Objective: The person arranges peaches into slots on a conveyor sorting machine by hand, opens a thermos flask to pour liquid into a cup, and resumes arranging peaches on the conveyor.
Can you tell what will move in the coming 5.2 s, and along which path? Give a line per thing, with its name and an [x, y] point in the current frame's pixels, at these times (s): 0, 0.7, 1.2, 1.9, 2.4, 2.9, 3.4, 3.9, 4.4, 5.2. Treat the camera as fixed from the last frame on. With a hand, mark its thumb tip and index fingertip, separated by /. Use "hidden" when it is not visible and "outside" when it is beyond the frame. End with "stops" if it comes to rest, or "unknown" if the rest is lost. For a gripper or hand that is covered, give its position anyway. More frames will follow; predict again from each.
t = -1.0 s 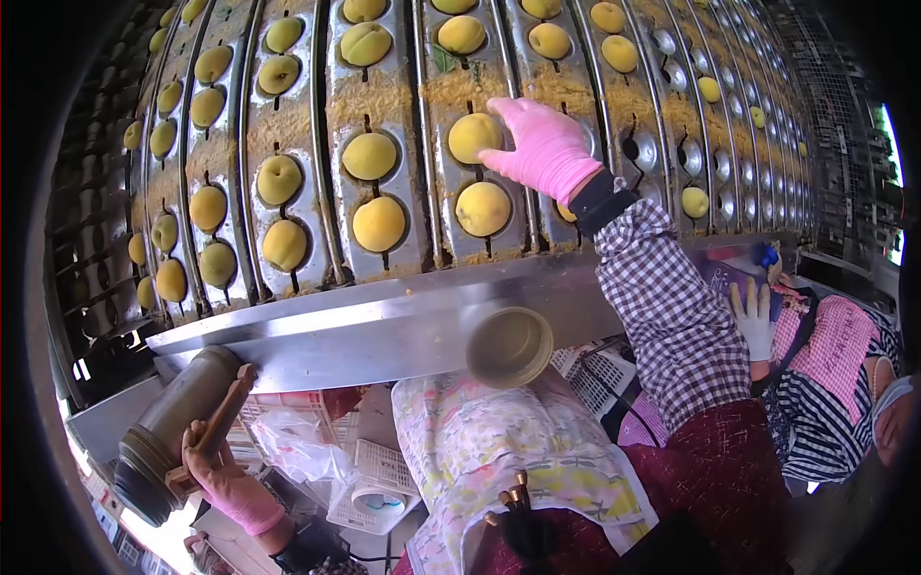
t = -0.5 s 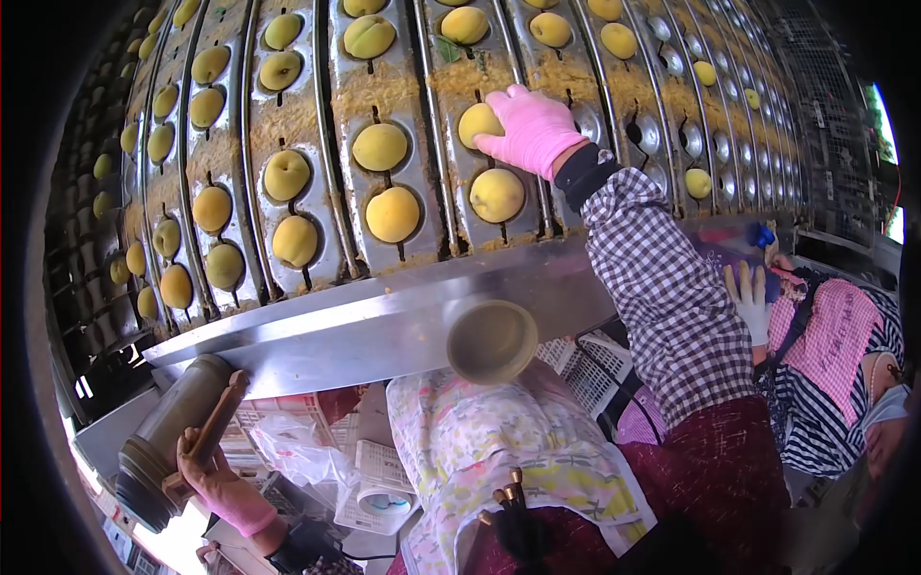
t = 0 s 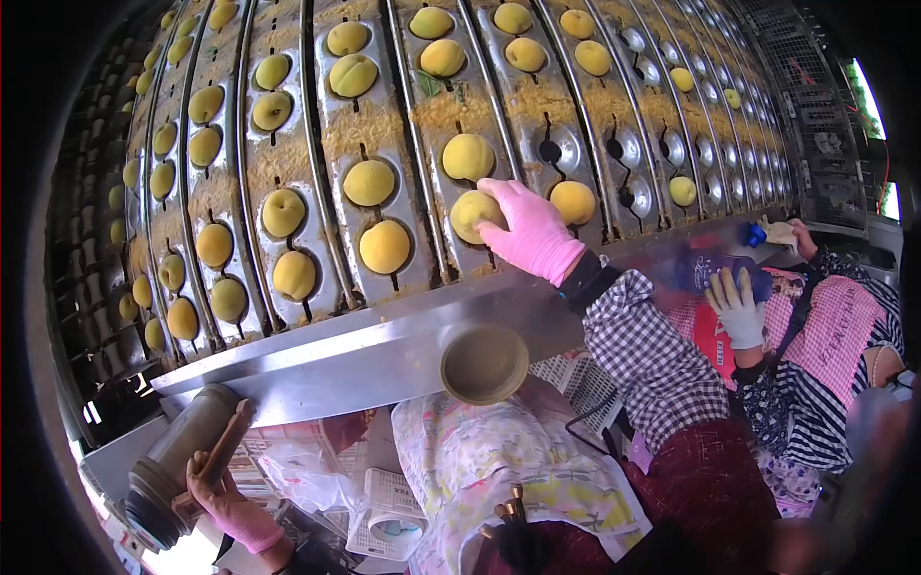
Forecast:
grey-brown thermos flask with handle: [184, 463] [184, 461] [181, 451] [151, 443] [153, 453] [155, 453] [156, 454] [144, 450] [134, 450] [131, 451]
left hand: [207, 472]/[191, 456] [211, 469]/[191, 455] [181, 469]/[180, 449] [155, 459]/[154, 444] [161, 471]/[159, 451] [171, 483]/[174, 467] [174, 481]/[174, 464] [156, 477]/[157, 460] [144, 474]/[146, 457] [145, 473]/[144, 458]
right hand: [481, 228]/[487, 192] [498, 231]/[491, 199] [560, 107]/[583, 72] [481, 193]/[497, 145] [451, 178]/[426, 129] [375, 205]/[359, 158] [365, 202]/[361, 155] [380, 279]/[369, 227] [388, 271]/[375, 221] [277, 278]/[262, 248]

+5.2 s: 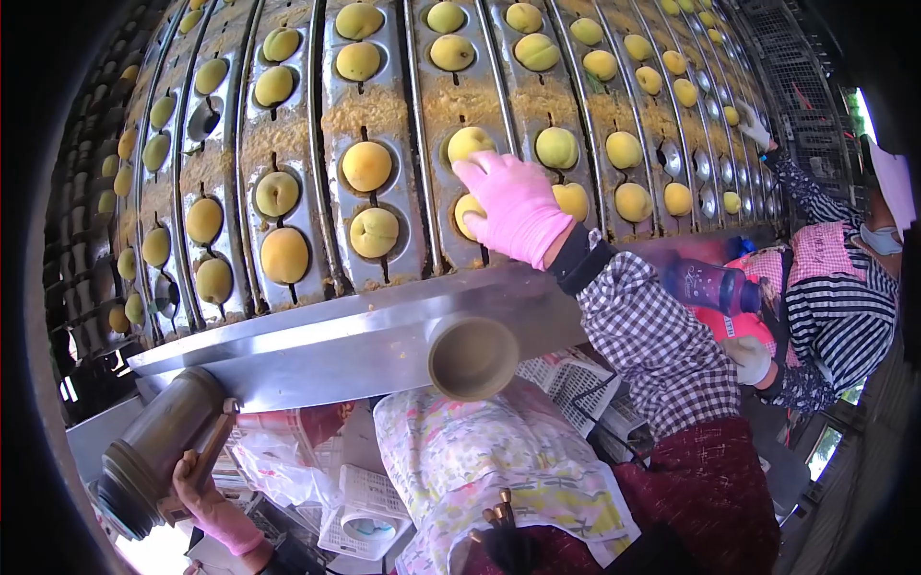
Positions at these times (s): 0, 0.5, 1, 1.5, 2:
grey-brown thermos flask with handle: [160, 448] [162, 447] [151, 446] [125, 441] [127, 440]
left hand: [183, 481]/[181, 458] [181, 483]/[183, 458] [169, 479]/[170, 456] [142, 470]/[142, 450] [144, 470]/[142, 450]
right hand: [479, 211]/[468, 176] [474, 168]/[485, 126] [459, 163]/[485, 137] [376, 259]/[376, 209] [353, 183]/[359, 148]

